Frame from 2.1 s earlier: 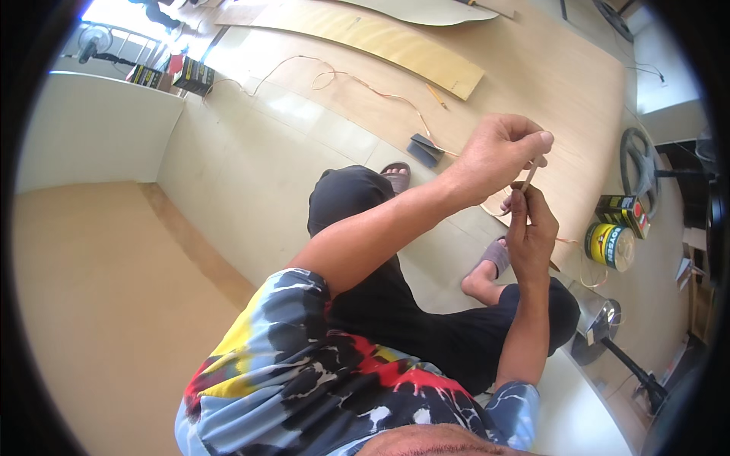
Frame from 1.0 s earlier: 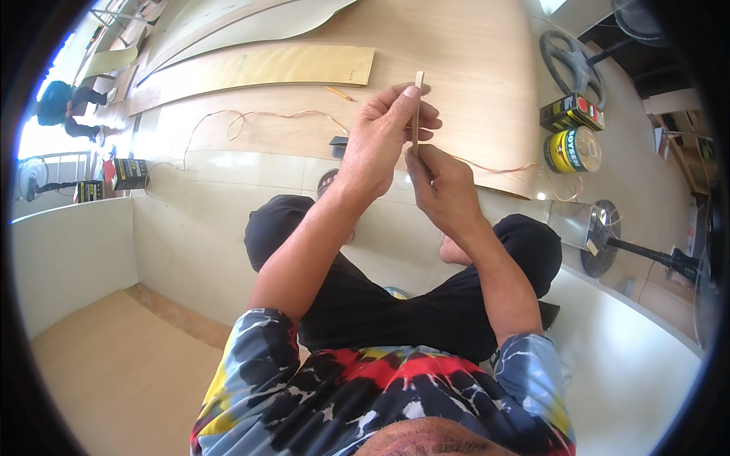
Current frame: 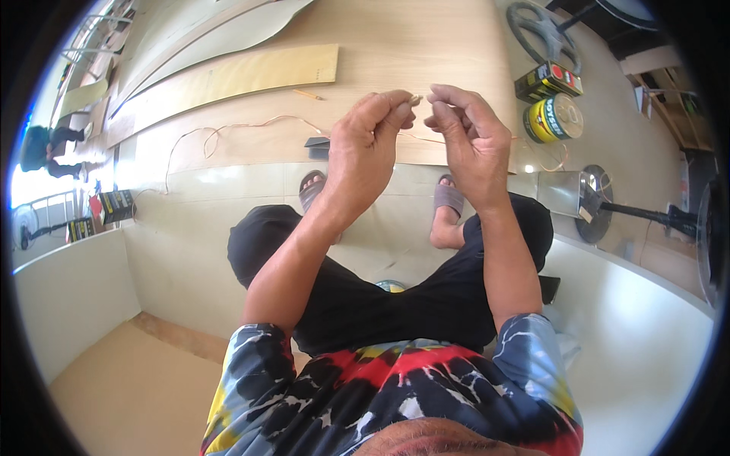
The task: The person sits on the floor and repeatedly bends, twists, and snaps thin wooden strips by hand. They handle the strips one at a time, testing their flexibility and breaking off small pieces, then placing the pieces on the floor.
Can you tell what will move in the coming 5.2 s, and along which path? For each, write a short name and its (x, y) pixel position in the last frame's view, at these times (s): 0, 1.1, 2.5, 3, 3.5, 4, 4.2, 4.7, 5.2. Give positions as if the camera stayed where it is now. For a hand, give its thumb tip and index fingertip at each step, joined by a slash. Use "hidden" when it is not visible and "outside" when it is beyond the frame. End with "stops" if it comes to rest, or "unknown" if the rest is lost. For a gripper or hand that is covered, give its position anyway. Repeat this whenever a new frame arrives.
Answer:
thin flexible wooden veneer strips: (414, 101) (404, 115) (415, 123) (421, 119) (484, 133) (439, 95) (468, 89) (458, 119) (467, 130)
left hand: (404, 107)/(407, 99) (406, 117)/(412, 121) (417, 124)/(419, 129) (422, 125)/(423, 128) (441, 160)/(437, 159) (424, 126)/(429, 126) (438, 135)/(438, 133) (446, 141)/(441, 141) (449, 150)/(445, 145)
right hand: (435, 106)/(432, 93) (420, 113)/(418, 113) (425, 112)/(423, 120) (430, 101)/(424, 111) (571, 90)/(554, 92) (433, 111)/(431, 115) (449, 100)/(441, 115) (490, 91)/(456, 99) (544, 104)/(486, 87)

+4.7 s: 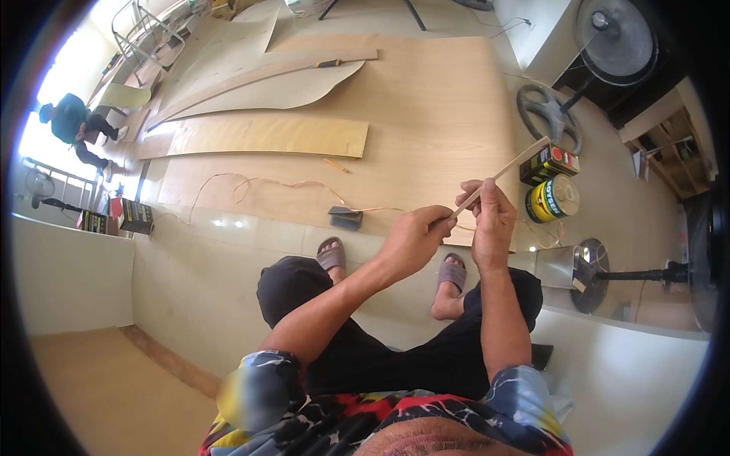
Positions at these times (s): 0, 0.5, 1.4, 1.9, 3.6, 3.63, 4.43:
thin flexible wooden veneer strips: (465, 204) (471, 213) (472, 215) (471, 215) (349, 167) (354, 162) (635, 319)
left hand: (454, 221)/(450, 221) (456, 229)/(453, 225) (458, 226)/(456, 223) (454, 229)/(453, 226) (306, 131)/(310, 126) (312, 131)/(316, 125) (410, 218)/(408, 208)
right hand: (491, 182)/(465, 188) (532, 189)/(489, 178) (544, 198)/(517, 188) (557, 192)/(524, 183) (407, 230)/(409, 218) (410, 228)/(411, 217) unknown

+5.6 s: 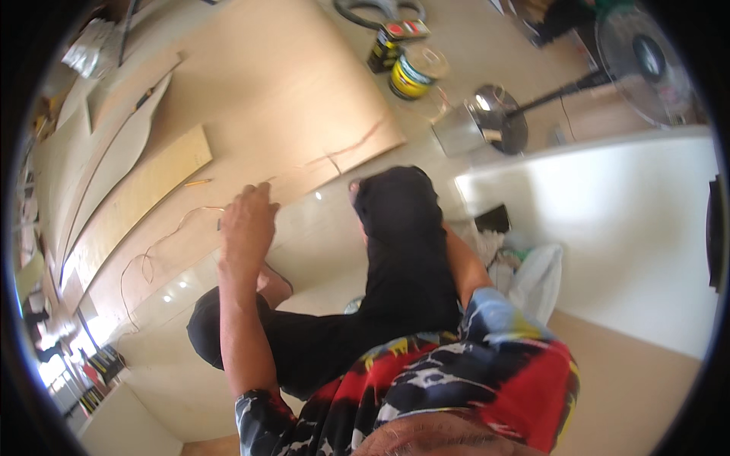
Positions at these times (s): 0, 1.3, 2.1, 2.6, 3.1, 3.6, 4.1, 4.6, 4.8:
thin flexible wooden veneer strips: hidden hidden (331, 105) (168, 183) (167, 185) hidden hidden hidden (607, 114)
left hand: (274, 205)/(265, 198) (285, 213)/(278, 200) (283, 192)/(270, 188) (218, 159)/(215, 144) (221, 162)/(204, 147) (286, 164)/(277, 147) (299, 184)/(295, 166) (273, 208)/(267, 194) (250, 213)/(242, 204)

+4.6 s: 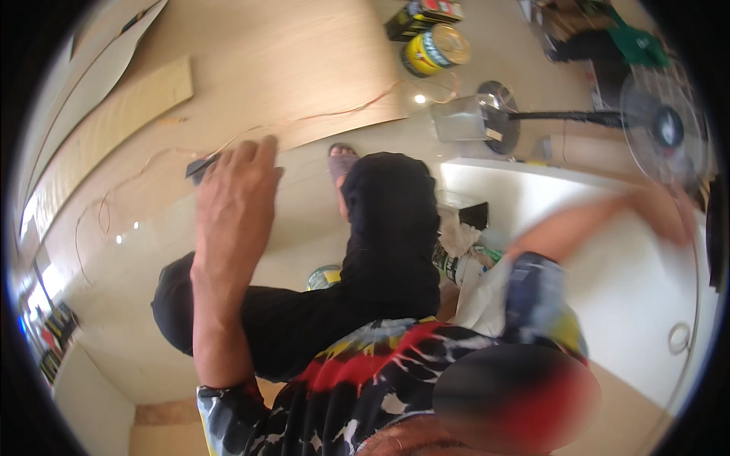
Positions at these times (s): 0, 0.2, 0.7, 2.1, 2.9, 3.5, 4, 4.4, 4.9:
thin flexible wooden veneer strips: (696, 285) (655, 208) (379, 49) (152, 136) (124, 172) (197, 68) (165, 95) (156, 96) (165, 88)
left hand: (273, 172)/(269, 153) (243, 173)/(234, 161) (285, 140)/(262, 124) (91, 145)/(111, 115) (56, 189)/(70, 155) (212, 110)/(242, 109) (213, 107)/(241, 94) (198, 107)/(220, 90) (200, 105)/(218, 91)
right hand: (622, 103)/(620, 90) (404, 182)/(410, 181) (424, 102)/(421, 105) (286, 126)/(282, 127) (290, 127)/(284, 121) (277, 113)/(285, 114) (268, 126)/(274, 126) (266, 133)/(263, 128) (265, 133)/(267, 131)

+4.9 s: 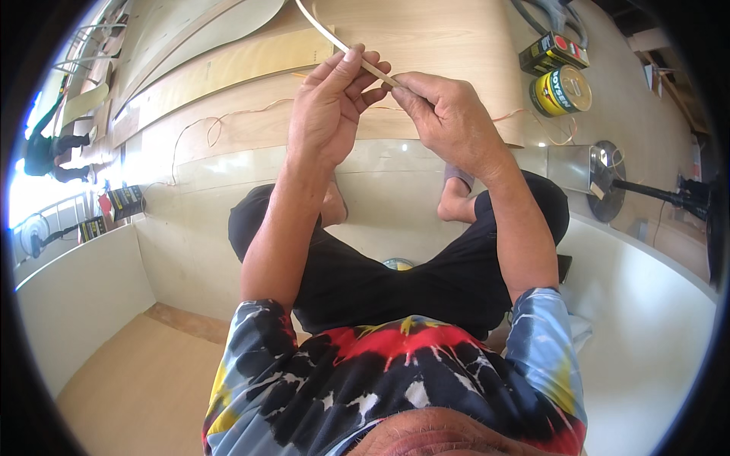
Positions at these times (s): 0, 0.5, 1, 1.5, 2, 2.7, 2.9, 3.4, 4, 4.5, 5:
thin flexible wooden veneer strips: (322, 30) (309, 35) (291, 45) (286, 50) (241, 76) (229, 102) (241, 118) (252, 122) (275, 99) (292, 104) (335, 28)
left hand: (348, 53)/(364, 49) (318, 45)/(335, 38) (271, 39)/(286, 31) (254, 41)/(269, 31) (196, 62)/(210, 50) (156, 100)/(163, 85) (151, 109)/(156, 100) (149, 121)/(154, 113) (156, 98)/(163, 82) (154, 101)/(156, 87) (332, 42)/(347, 38)
right hand: (396, 93)/(397, 94) (389, 99)/(391, 102) (380, 102)/(380, 124) (368, 114)/(366, 134) (379, 144)/(381, 144) (392, 153)/(392, 153) (387, 160)/(393, 162) (414, 154)/(412, 155) (424, 143)/(427, 145) (422, 149)/(424, 145) (400, 81)/(398, 66)

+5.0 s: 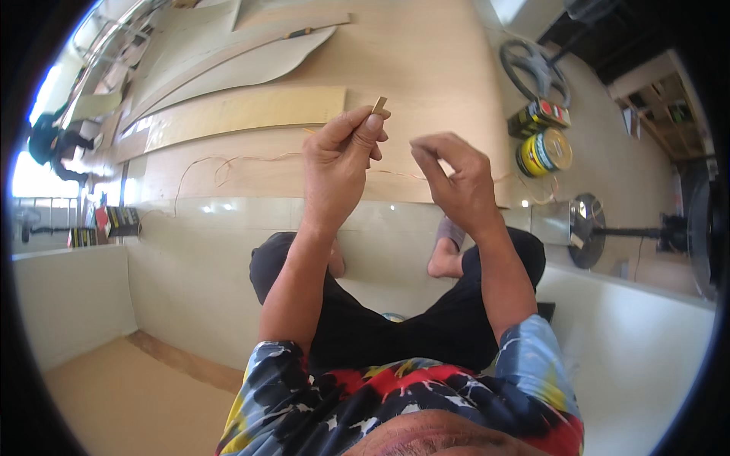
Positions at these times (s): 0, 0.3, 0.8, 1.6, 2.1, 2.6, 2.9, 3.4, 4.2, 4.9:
thin flexible wooden veneer strips: (378, 106) (438, 126) (443, 128) (442, 132) (440, 136) (445, 140) (446, 139) (446, 144) (448, 151) (443, 154)
left hand: (375, 119)/(384, 116) (427, 137)/(430, 122) (429, 139)/(437, 122) (429, 146)/(436, 124) (436, 150)/(425, 126) (446, 154)/(430, 137) (445, 150)/(441, 140) (447, 153)/(446, 147) (443, 156)/(448, 152) (433, 163)/(435, 151)
right hand: (419, 155)/(418, 143) (443, 131)/(456, 107) (442, 139)/(459, 116) (448, 142)/(456, 123) (448, 138)/(453, 121) (458, 136)/(459, 118) (457, 136)/(454, 117) (451, 141)/(452, 124) (457, 140)/(458, 130) (454, 142)/(451, 135)

